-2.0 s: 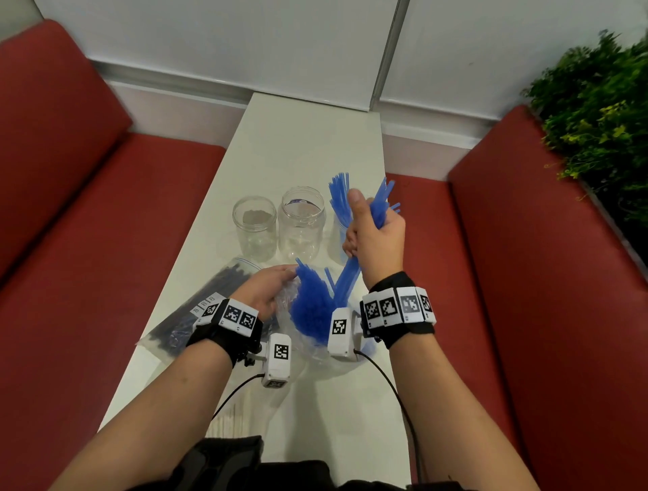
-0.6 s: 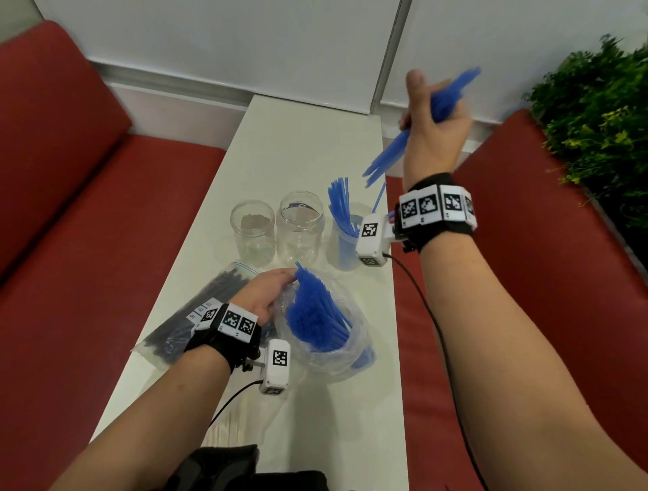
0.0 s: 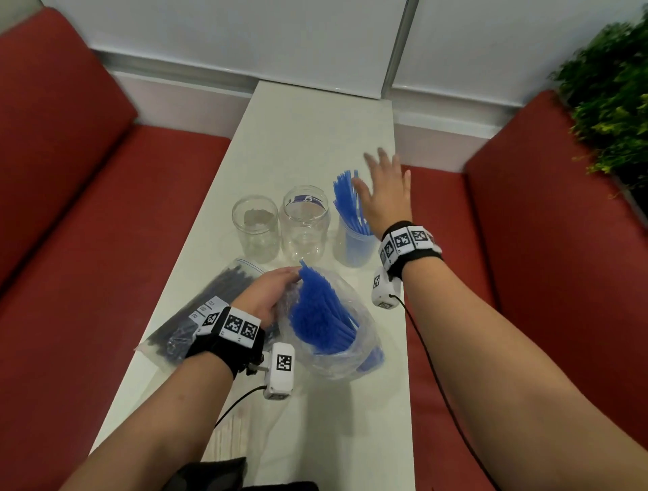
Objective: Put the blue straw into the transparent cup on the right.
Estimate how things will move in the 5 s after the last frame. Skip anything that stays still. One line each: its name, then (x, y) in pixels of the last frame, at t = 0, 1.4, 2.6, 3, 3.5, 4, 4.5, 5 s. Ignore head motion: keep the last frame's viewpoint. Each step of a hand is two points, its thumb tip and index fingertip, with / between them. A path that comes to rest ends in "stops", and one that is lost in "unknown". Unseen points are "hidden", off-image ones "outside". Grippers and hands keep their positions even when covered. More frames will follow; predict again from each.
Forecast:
bunch of blue straws: hidden hidden (371, 297) (376, 274) (384, 259) (403, 234) (463, 115) (377, 207)
right hand: (357, 176)/(368, 156) (344, 339)/(334, 314) (347, 259)/(360, 278) (361, 227)/(369, 249) (385, 196)/(395, 222) (407, 169)/(408, 196) (471, 46)/(475, 86) (372, 176)/(374, 170)

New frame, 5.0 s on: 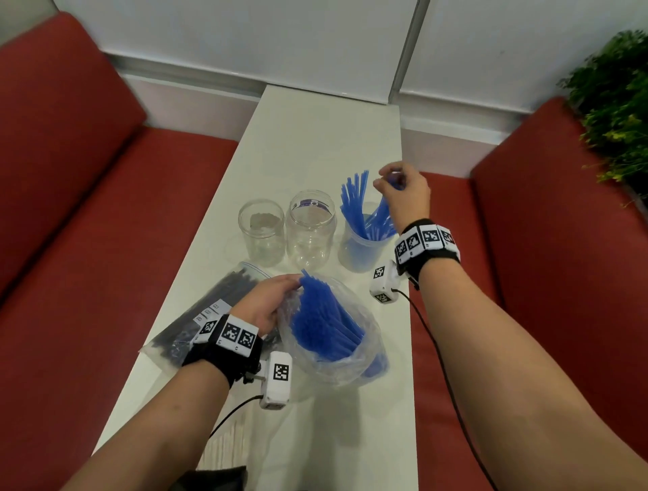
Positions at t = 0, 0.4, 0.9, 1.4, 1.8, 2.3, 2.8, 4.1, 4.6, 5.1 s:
clear plastic bag of blue straws: (332, 329) (332, 328) (333, 326) (331, 340) (328, 342) (328, 341) (330, 338) (335, 321) stops
bunch of blue straws: hidden hidden hidden hidden hidden (358, 332) (374, 310) hidden hidden hidden
left hand: (307, 279)/(313, 282) (306, 279)/(314, 280) (305, 284)/(316, 286) (307, 298)/(314, 295) (304, 302)/(315, 300) (302, 301)/(311, 300) (302, 298)/(310, 298) (302, 280)/(313, 283) stops
right hand: (378, 183)/(381, 177) (359, 195)/(374, 177) (367, 247)/(362, 226) (343, 364)/(343, 317) (345, 352)/(344, 320) (352, 326)/(351, 323) (365, 284)/(369, 278) (387, 173)/(375, 165) (340, 227)/(385, 180) (390, 194)/(395, 173)

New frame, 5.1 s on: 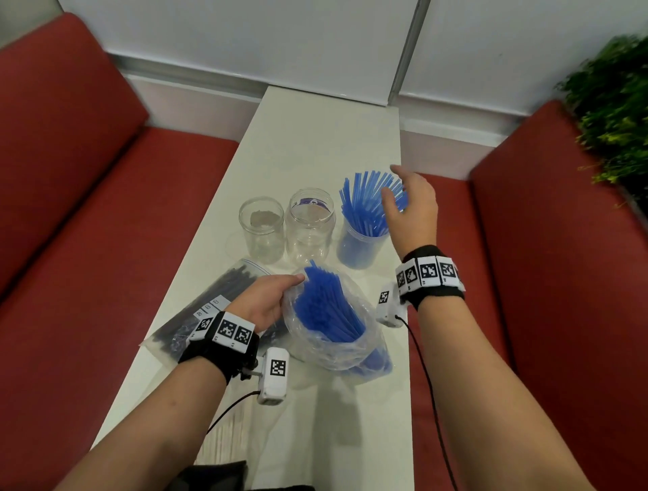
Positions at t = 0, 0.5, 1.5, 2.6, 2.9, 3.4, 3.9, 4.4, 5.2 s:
clear plastic bag of blue straws: (334, 320) (322, 327) (326, 336) (341, 329) (339, 322) (341, 318) (338, 321) (330, 328) (331, 330)
bunch of blue straws: hidden hidden (353, 308) (409, 137) (383, 200) hidden hidden hidden hidden
left hand: (303, 279)/(312, 282) (306, 285)/(320, 292) (301, 293)/(316, 296) (308, 283)/(320, 287) (307, 279)/(320, 285) (307, 276)/(320, 281) (306, 280)/(318, 282) (308, 287)/(321, 292) (307, 288)/(319, 292)
right hand: (387, 190)/(392, 170) (334, 324)/(336, 293) (343, 301)/(342, 287) (406, 112)/(417, 101) (375, 188)/(382, 181) (349, 189)/(362, 177) (377, 184)/(383, 159) (332, 356)/(341, 314) (354, 318)/(355, 308)

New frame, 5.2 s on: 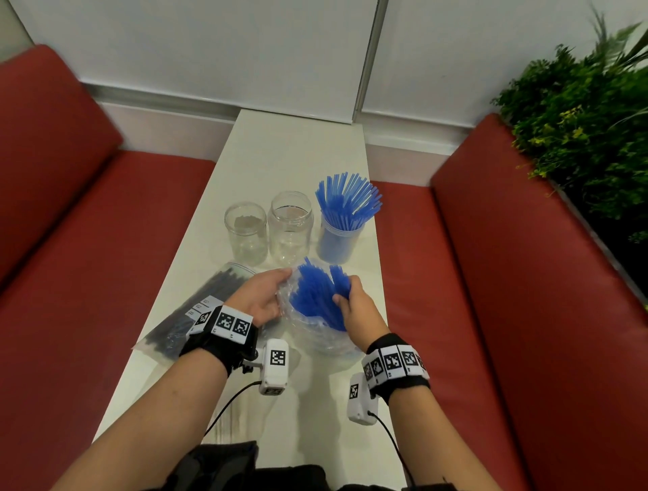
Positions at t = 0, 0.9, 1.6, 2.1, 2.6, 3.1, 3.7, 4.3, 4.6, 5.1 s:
bunch of blue straws: (341, 292) (378, 157) (365, 159) (374, 129) (350, 195) hidden hidden hidden hidden hidden
bunch of blue straws: hidden hidden hidden hidden hidden hidden hidden hidden (332, 296) (345, 280)
right hand: (337, 294)/(337, 286) (369, 141)/(372, 127) (361, 141)/(376, 126) (369, 117)/(391, 102) (347, 166)/(352, 152) (329, 169)/(342, 153) (346, 198)/(339, 178) (321, 306)/(320, 280) (325, 295)/(322, 282) (331, 260)/(335, 251)

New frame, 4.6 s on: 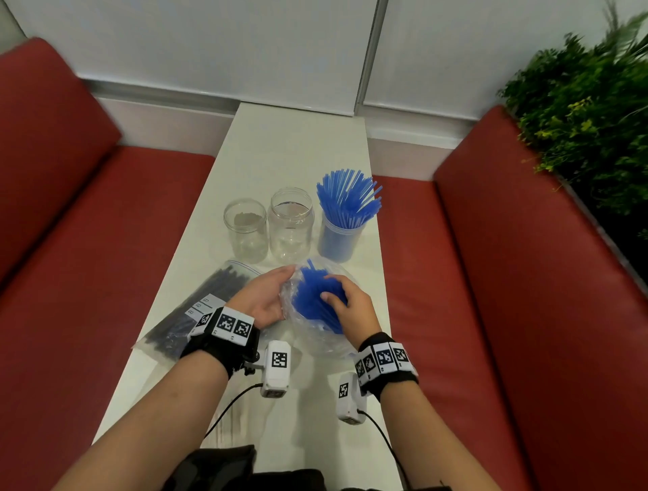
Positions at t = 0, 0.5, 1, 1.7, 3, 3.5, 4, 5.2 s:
clear plastic bag of blue straws: (318, 309) (318, 307) (318, 302) (323, 299) (325, 295) (325, 298) (314, 300) (320, 303)
bunch of blue straws: (333, 296) (346, 280) (349, 272) (413, 100) hidden hidden hidden hidden
left hand: (299, 269)/(313, 273) (298, 264)/(311, 267) (297, 262)/(311, 266) (294, 258)/(308, 260) (293, 255)/(307, 258) (295, 260)/(310, 263) (293, 265)/(309, 267) (295, 267)/(308, 272)
right hand: (326, 294)/(323, 281) (332, 259)/(336, 251) (331, 240)/(339, 263) (408, 35)/(409, 70) (321, 176)/(333, 166) (358, 169)/(371, 156) (317, 323)/(318, 288) (330, 278)/(333, 276)

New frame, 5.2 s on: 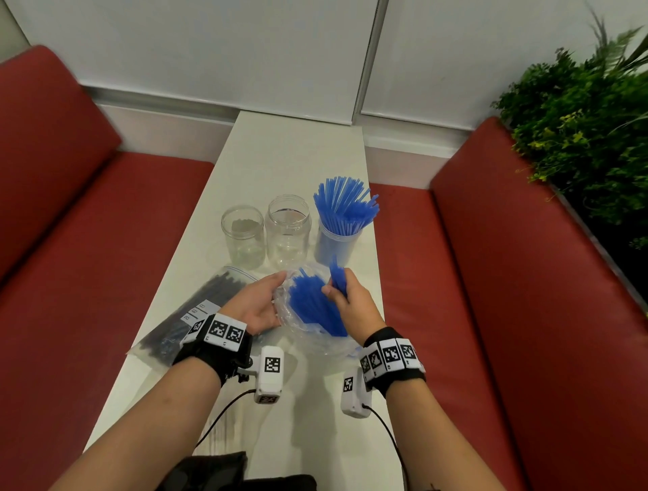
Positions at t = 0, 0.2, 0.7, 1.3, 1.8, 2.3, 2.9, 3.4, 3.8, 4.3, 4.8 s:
bunch of blue straws: (339, 291) (344, 284) (394, 129) (360, 170) hidden hidden hidden hidden hidden hidden hidden
bunch of blue straws: hidden hidden hidden hidden hidden hidden hidden hidden (330, 303) (347, 270) (398, 125)
right hand: (326, 284)/(328, 283) (321, 272)/(333, 277) (380, 85)/(387, 105) (345, 140)/(350, 162) (337, 157)/(336, 148) (323, 185)/(343, 165) (325, 264)/(317, 256) (315, 326)/(322, 298) (325, 305)/(326, 298) (333, 245)/(336, 231) (390, 91)/(402, 92)

